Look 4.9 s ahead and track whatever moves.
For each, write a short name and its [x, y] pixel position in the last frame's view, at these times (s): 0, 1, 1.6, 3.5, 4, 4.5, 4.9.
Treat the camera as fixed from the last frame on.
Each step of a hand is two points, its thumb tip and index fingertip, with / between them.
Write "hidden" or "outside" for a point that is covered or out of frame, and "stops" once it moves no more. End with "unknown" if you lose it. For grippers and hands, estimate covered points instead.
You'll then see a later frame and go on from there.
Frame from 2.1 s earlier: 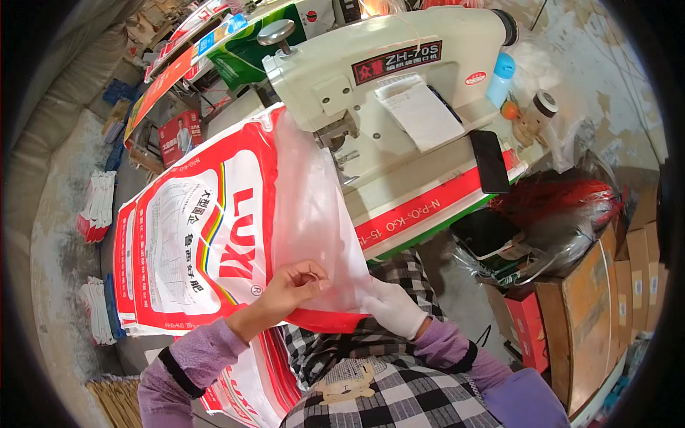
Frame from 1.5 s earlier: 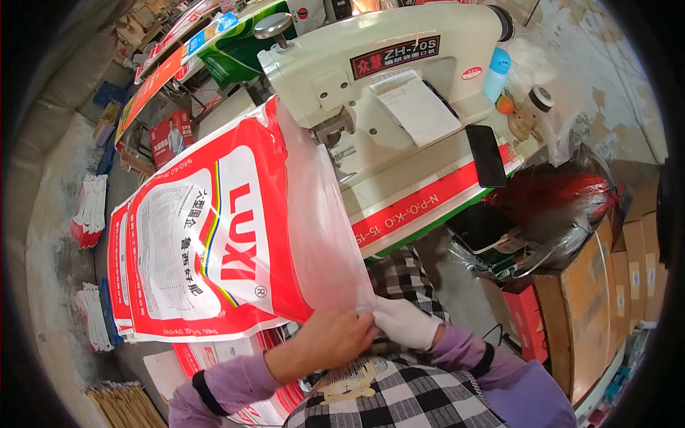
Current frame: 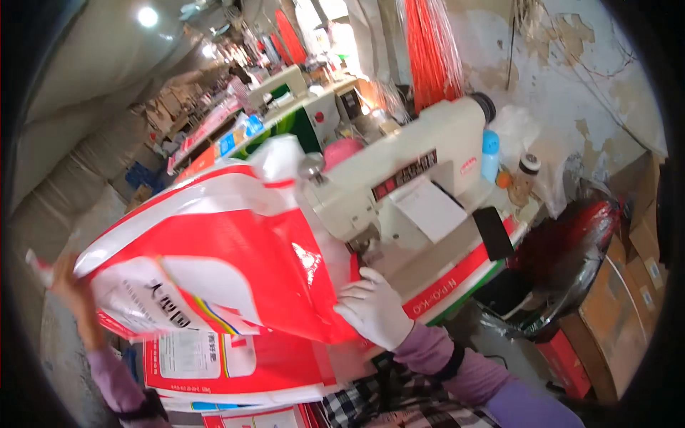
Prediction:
red and white LUXI woven bag: [214, 262] [266, 321] [252, 327] [236, 305] [202, 387] outside outside
left hand: [81, 275]/[78, 265] [256, 387]/[253, 349] [342, 279]/[337, 260] [200, 391]/[192, 379] outside outside outside
right hand: [337, 313]/[345, 312] [361, 406]/[351, 392] [382, 403]/[398, 399] [288, 348]/[298, 346] [268, 329]/[261, 310] [316, 404]/[303, 404] [315, 403]/[303, 393]

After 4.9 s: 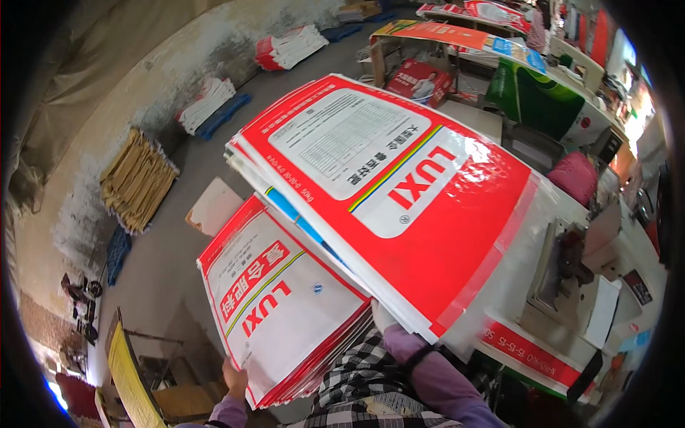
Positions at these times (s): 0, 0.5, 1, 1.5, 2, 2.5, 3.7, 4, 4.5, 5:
red and white LUXI woven bag: [273, 297] [313, 305] stops
red and white LUXI woven bag: [391, 177] [392, 179] [402, 176] [406, 174] [401, 178] [373, 203] [350, 207] [424, 235] [449, 269] [469, 197]
left hand: [248, 368]/[239, 357] [466, 300]/[464, 297] [455, 273]/[454, 272] [435, 277]/[430, 271] [418, 284]/[409, 281] [277, 334]/[284, 329] [255, 225]/[260, 209] [514, 150]/[521, 151] [531, 250]/[538, 256] [468, 313]/[481, 309]
right hand: [369, 305]/[374, 287] [456, 347]/[455, 341] [479, 304]/[483, 307] [442, 283]/[448, 283] [424, 314]/[417, 301] [473, 275]/[476, 268] [430, 283]/[432, 266] [486, 372]/[497, 358] [467, 417]/[469, 410] [500, 350]/[522, 328]

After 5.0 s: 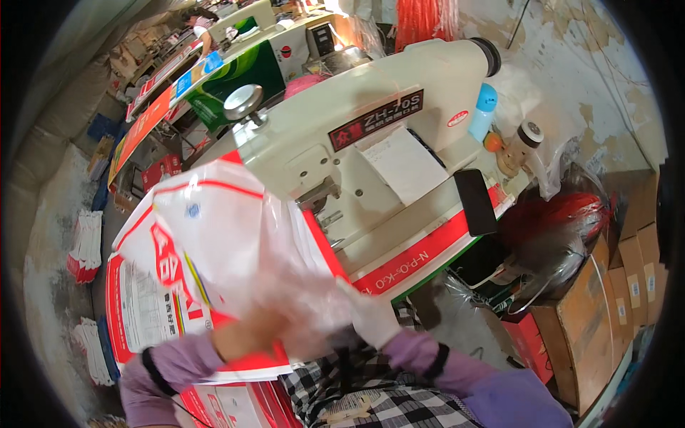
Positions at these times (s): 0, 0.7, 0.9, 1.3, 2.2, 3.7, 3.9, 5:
red and white LUXI woven bag: [219, 251] [221, 347] [247, 349] [261, 334] [230, 317] [232, 269] [202, 282] [191, 339]
left hand: [288, 325]/[296, 309] [328, 344]/[338, 334] [351, 346]/[346, 345] [346, 388]/[355, 377] [326, 377]/[324, 363] [253, 316]/[271, 271] [104, 213]/[107, 185] [303, 236]/[299, 223]
right hand: [351, 307]/[341, 278] [321, 316]/[315, 298] [332, 359]/[330, 337] [361, 365]/[357, 327] [350, 361]/[336, 340] [326, 245]/[324, 214] [328, 275]/[320, 251] [361, 370]/[369, 377]

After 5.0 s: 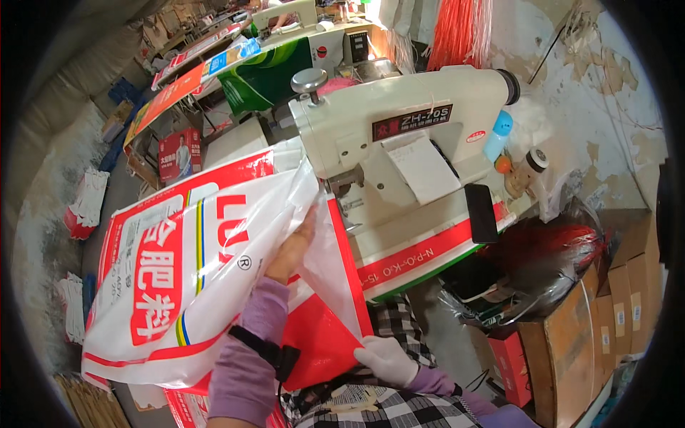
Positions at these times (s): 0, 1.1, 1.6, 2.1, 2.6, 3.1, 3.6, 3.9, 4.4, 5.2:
red and white LUXI woven bag: [214, 278] [201, 222] [154, 282] [116, 346] [186, 411] [180, 396] stops
red and white LUXI woven bag: [183, 321] [183, 321] [183, 321] [183, 321] [183, 321] [183, 321] [183, 321] [120, 277] [127, 284] [170, 272]
left hand: [314, 219]/[311, 207] [172, 315]/[174, 295] [222, 387]/[229, 379] outside outside [237, 399]/[228, 392] [311, 286]/[305, 285] [293, 278]/[292, 276] [238, 275]/[245, 275] [248, 368]/[240, 373]
right hand: [356, 353]/[362, 363] [293, 292]/[295, 294] [250, 378]/[239, 370] [230, 299]/[219, 284] [274, 341]/[259, 332] [261, 363]/[258, 356] [327, 263]/[324, 261] [306, 255]/[309, 256] [277, 274]/[281, 255] [255, 339]/[262, 330]

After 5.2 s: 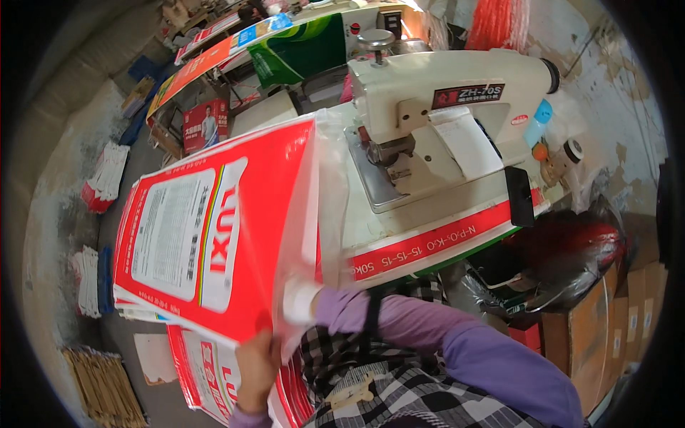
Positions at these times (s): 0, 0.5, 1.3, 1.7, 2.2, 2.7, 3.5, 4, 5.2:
red and white LUXI woven bag: [214, 230] [221, 254] [207, 271] [292, 248] [305, 232] [262, 194] [279, 230] [295, 202] [257, 189]
left hand: [281, 340]/[272, 346] [236, 385]/[233, 377] [117, 183]/[126, 176] [340, 155]/[348, 156] [352, 172]/[360, 167] [294, 294]/[300, 276] [381, 356]/[373, 348] [349, 208]/[352, 203] [380, 280]/[420, 246]
right hand: [291, 310]/[298, 301] [351, 199]/[351, 177] [314, 294]/[301, 290] [453, 322]/[450, 307] [426, 320]/[419, 307] [373, 233]/[367, 221] [400, 320]/[403, 285] [398, 247]/[396, 221] [370, 209]/[377, 181]

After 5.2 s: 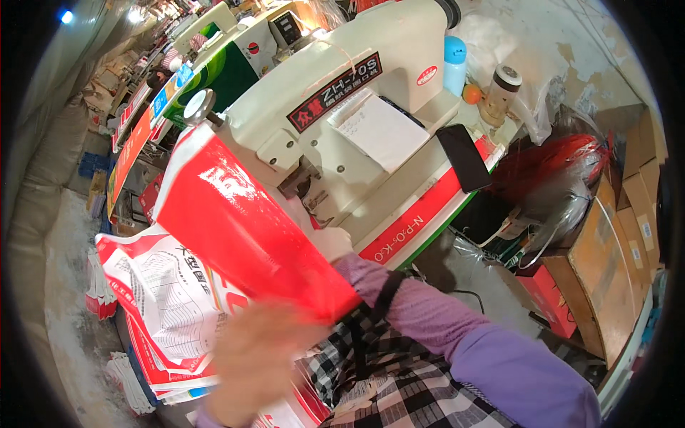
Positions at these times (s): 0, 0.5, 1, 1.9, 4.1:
red and white LUXI woven bag: [219, 257] [197, 240] [213, 299] [244, 289] [286, 422]
left hand: [291, 348]/[300, 321] [65, 289]/[60, 283] [413, 336]/[424, 283] [254, 383]/[219, 372] outside
right hand: [313, 241]/[310, 211] [315, 316]/[311, 301] [347, 359]/[351, 355] [367, 314]/[366, 307] [297, 346]/[285, 343]

